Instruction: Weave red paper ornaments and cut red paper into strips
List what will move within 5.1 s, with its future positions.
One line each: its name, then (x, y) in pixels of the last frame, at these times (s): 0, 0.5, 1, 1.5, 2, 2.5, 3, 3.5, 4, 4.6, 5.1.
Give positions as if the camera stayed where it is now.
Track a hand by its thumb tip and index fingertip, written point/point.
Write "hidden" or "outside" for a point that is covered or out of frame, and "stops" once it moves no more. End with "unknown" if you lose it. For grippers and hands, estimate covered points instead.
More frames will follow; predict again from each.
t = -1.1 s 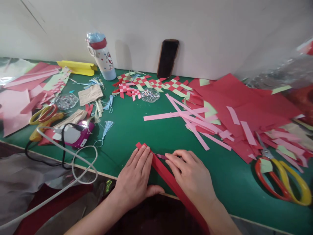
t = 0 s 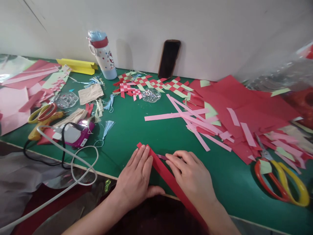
bunch of red paper strips: (170, 180) (170, 180) (169, 178) (168, 177) (167, 177) (168, 178) (176, 183) (177, 178) (218, 168) (200, 145) (190, 139)
slim purple craft knife: (164, 157) (164, 156) (161, 154) (159, 152) (158, 151) (159, 149) (186, 146) stops
left hand: (166, 196)/(152, 157) (166, 195)/(153, 157) (166, 196)/(153, 157) (166, 197)/(152, 157) (166, 197)/(152, 157) (166, 196)/(153, 157) (162, 186)/(152, 155) (161, 176)/(157, 154) (187, 169)/(186, 152) (208, 121)/(205, 128) (203, 124)/(200, 126)
right hand: (170, 160)/(166, 156) (169, 158)/(166, 154) (167, 156)/(163, 153) (166, 155)/(162, 151) (163, 153)/(160, 149) (165, 151)/(162, 146) (184, 169)/(180, 155) (193, 196)/(183, 180) (220, 155)/(210, 143) (208, 132)/(198, 132) (203, 134)/(195, 128)

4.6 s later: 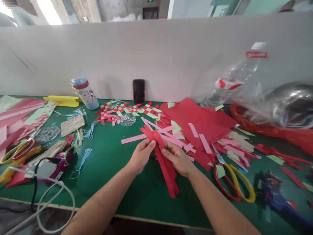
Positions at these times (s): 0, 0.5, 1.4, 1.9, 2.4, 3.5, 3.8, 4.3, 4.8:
bunch of red paper strips: (163, 159) (156, 155) (159, 151) (182, 143) (191, 127) (177, 130) stops
left hand: (158, 139)/(162, 144) (158, 142)/(159, 143) (139, 128)/(143, 129) (136, 138)/(138, 132) (137, 140)/(136, 139) stops
right hand: (162, 148)/(159, 148) (160, 150)/(158, 144) (157, 152)/(160, 162) (176, 137)/(180, 142) (183, 118)/(186, 121) (146, 132)/(145, 135) (168, 139)/(166, 140) (231, 150)/(225, 149) (221, 169)/(220, 169)

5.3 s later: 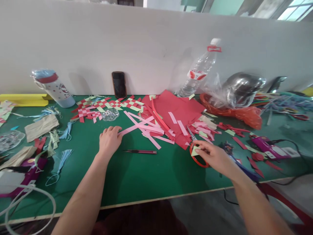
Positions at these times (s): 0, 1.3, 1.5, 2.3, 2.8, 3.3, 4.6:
scissors with red and yellow handles: (197, 146) (197, 146) (203, 147) (169, 133) (166, 131) (164, 130) (164, 129)
left hand: (120, 133)/(120, 129) (136, 134)/(140, 131) (153, 143)/(156, 139) (168, 140)/(168, 141) (167, 143)/(168, 144) (168, 141)/(168, 143) (169, 146)/(170, 142)
right hand: (196, 147)/(193, 143) (198, 151)/(202, 143) (201, 149)/(207, 142) (167, 131)/(167, 127) (168, 129)/(165, 130) (171, 128)/(168, 131) (168, 131)/(169, 136)

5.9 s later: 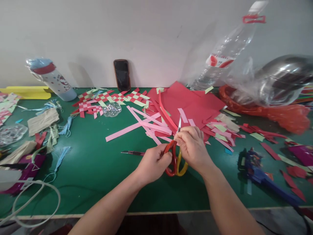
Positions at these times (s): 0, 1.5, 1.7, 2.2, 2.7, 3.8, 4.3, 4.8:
scissors with red and yellow handles: (177, 144) (170, 134) (170, 134) (179, 141) (182, 142) (166, 134) (167, 134) (164, 133)
left hand: (171, 153)/(173, 158) (167, 142)/(170, 144) (169, 144)/(172, 145) (168, 141)/(170, 148) (171, 143)/(175, 149) (159, 135)/(176, 140) (160, 135)/(176, 141) (158, 134)/(173, 138)
right hand: (178, 137)/(176, 139) (181, 132)/(180, 130) (178, 134)/(175, 131) (187, 131)/(185, 133) (179, 138)/(177, 138) (177, 135)/(172, 132) (182, 131)/(180, 132) (172, 138)/(168, 130)

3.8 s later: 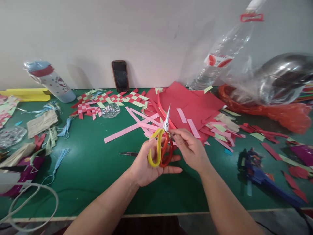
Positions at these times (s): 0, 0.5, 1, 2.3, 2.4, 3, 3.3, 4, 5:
scissors with red and yellow handles: (164, 135) (164, 135) (162, 134) (163, 135) (162, 136) (164, 139) (163, 139) (164, 138) (157, 134)
left hand: (156, 136)/(173, 141) (157, 136)/(174, 142) (155, 135)/(170, 139) (157, 138)/(170, 139) (158, 139)/(171, 140) (164, 143)/(175, 144) (159, 138)/(173, 142) (161, 139)/(173, 142) (152, 133)/(167, 136)
right hand: (174, 135)/(170, 132) (180, 131)/(178, 133) (170, 139)/(166, 131) (171, 138)/(167, 132) (171, 138)/(167, 133) (172, 139)/(173, 141) (178, 135)/(175, 134) (179, 135)/(177, 135) (182, 136)/(185, 148)

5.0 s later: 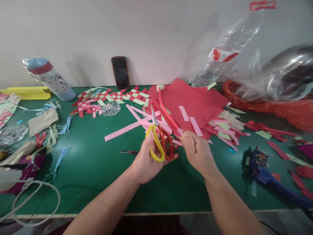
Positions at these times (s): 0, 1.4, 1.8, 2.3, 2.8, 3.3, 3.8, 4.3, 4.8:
bunch of red paper strips: (169, 117) (169, 117) (169, 117) (169, 117) (169, 117) (169, 117) (169, 117) (174, 110) (197, 112)
scissors with red and yellow handles: (158, 133) (201, 129) (242, 147) (232, 147) stops
left hand: (153, 131)/(168, 135) (216, 155)/(193, 126) (258, 169)/(232, 135) (216, 149)/(212, 130) (130, 168)/(135, 157) (118, 168)/(123, 159) (118, 150)/(120, 136) (117, 131)/(119, 130) (119, 131)/(121, 128)
right hand: (184, 134)/(187, 147) (219, 176)/(215, 174) (236, 196)/(235, 192) (227, 182)/(217, 175) (215, 173)/(211, 173) (238, 120)/(233, 119) (191, 114)/(192, 107) (176, 115)/(178, 106) (195, 115)/(197, 110)

